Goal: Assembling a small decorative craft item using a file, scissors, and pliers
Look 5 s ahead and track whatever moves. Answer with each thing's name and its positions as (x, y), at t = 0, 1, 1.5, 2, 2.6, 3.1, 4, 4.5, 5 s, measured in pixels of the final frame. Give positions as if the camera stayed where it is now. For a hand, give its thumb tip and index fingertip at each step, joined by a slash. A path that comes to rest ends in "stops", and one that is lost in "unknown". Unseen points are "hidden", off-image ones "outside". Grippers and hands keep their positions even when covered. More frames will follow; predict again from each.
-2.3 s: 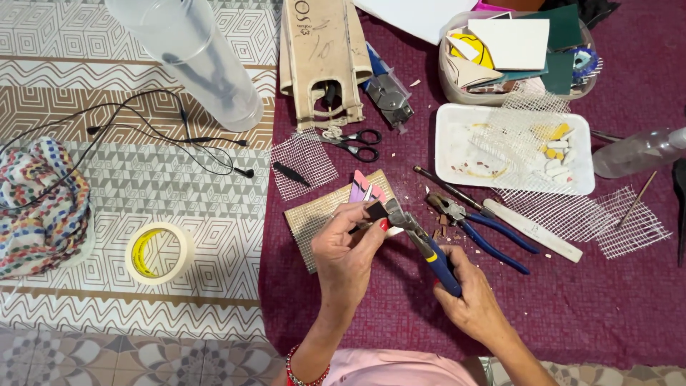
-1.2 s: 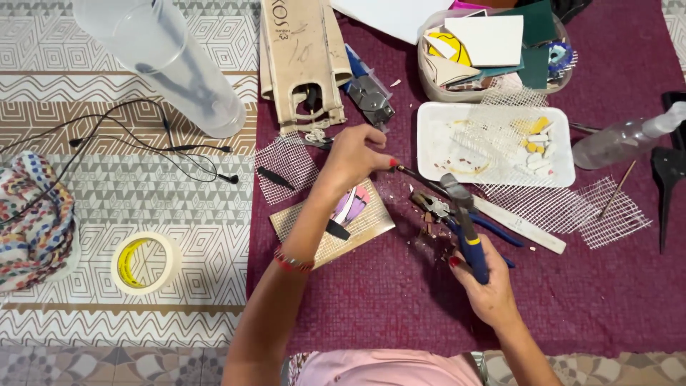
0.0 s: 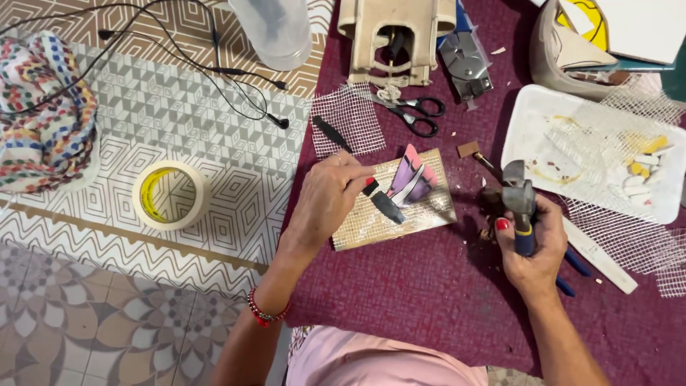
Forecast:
left hand: (369, 179)/(373, 166) (365, 196)/(371, 160) (356, 189)/(377, 142) (362, 193)/(380, 150) (367, 194)/(381, 152) (367, 193)/(381, 150) (348, 181)/(372, 165) (357, 189)/(380, 174) (360, 183)/(370, 174)

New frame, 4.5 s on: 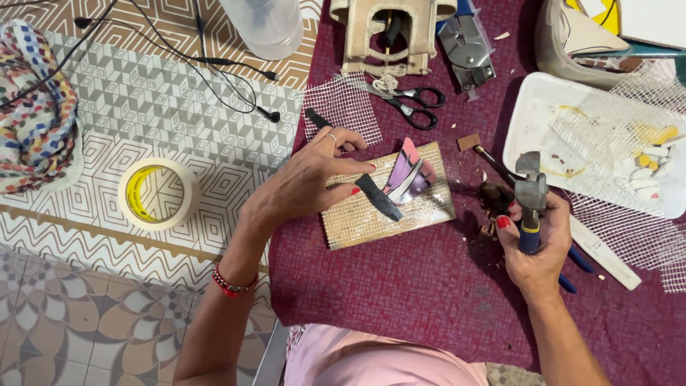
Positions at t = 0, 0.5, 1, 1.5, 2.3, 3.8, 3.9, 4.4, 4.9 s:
tile nippers with blue and yellow handles: (531, 208) (520, 211) (526, 199) (509, 169) (505, 179) (500, 183) (500, 183) (506, 186) (499, 185)
small black tile piece: (364, 182) (360, 177) (406, 140) (443, 148) (456, 157) (457, 162) (457, 162) stops
left hand: (352, 185)/(376, 170) (354, 180)/(365, 170) (401, 153)/(420, 119) (435, 153)/(437, 135) (448, 159)/(452, 144) (450, 164)/(455, 151) (451, 164)/(456, 152) (453, 168)/(459, 158) (454, 169)/(457, 155)
right hand: (505, 216)/(530, 198) (499, 219)/(530, 193) (518, 210)/(544, 183) (525, 199)/(544, 162) (522, 203)/(538, 170) (524, 212)/(532, 185) (526, 209)/(531, 188) (527, 206)/(530, 180) (524, 196)/(547, 198)

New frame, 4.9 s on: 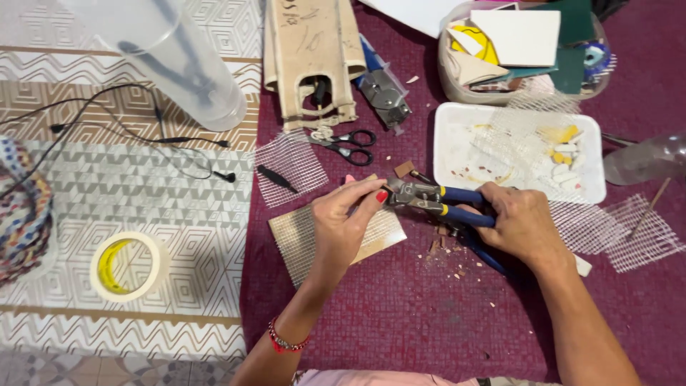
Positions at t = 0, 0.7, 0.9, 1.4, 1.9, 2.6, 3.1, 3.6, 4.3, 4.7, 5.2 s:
tile nippers with blue and yellow handles: (442, 202) (446, 200) (446, 201) (446, 200) (446, 202) (448, 204) (453, 192) (448, 195) (446, 197) (446, 198) (452, 198)
right hand: (464, 207)/(484, 205) (473, 218)/(467, 183) (473, 218)/(466, 184) (466, 214)/(465, 192) (466, 215)/(463, 195) (481, 216)/(476, 207) (484, 209)/(478, 185) (479, 212)/(474, 180) (481, 215)/(474, 186) (478, 216)/(474, 190) (490, 209)/(486, 200)

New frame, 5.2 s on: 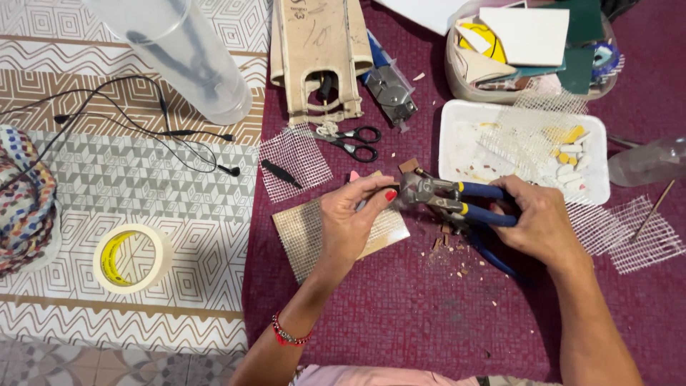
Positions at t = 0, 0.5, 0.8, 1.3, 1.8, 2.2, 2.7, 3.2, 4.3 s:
tile nippers with blue and yellow handles: (460, 198) (458, 198) (457, 200) (458, 202) (457, 204) (461, 197) (470, 189) (458, 199) (457, 202)
right hand: (498, 210)/(494, 201) (497, 216)/(486, 187) (489, 216)/(482, 190) (484, 219)/(478, 191) (490, 219)/(481, 200) (490, 217)/(488, 199) (495, 211)/(498, 186) (489, 215)/(481, 192) (487, 216)/(481, 197)

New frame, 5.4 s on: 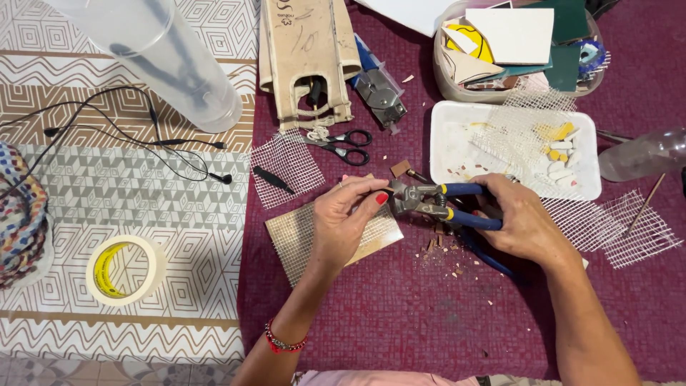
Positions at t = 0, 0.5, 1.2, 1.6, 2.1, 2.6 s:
tile nippers with blue and yellow handles: (445, 202) (447, 202) (448, 204) (469, 186) (465, 171) (466, 170)
left hand: (384, 196)/(384, 184) (386, 199)/(387, 187) (387, 201)/(387, 191) (377, 195)/(381, 181) (356, 179)/(377, 173) (384, 198)/(377, 180)
right hand: (469, 220)/(467, 192) (477, 219)/(468, 190) (470, 213)/(476, 200) (489, 209)/(499, 188) (480, 202)/(504, 175) (481, 202)/(505, 173)

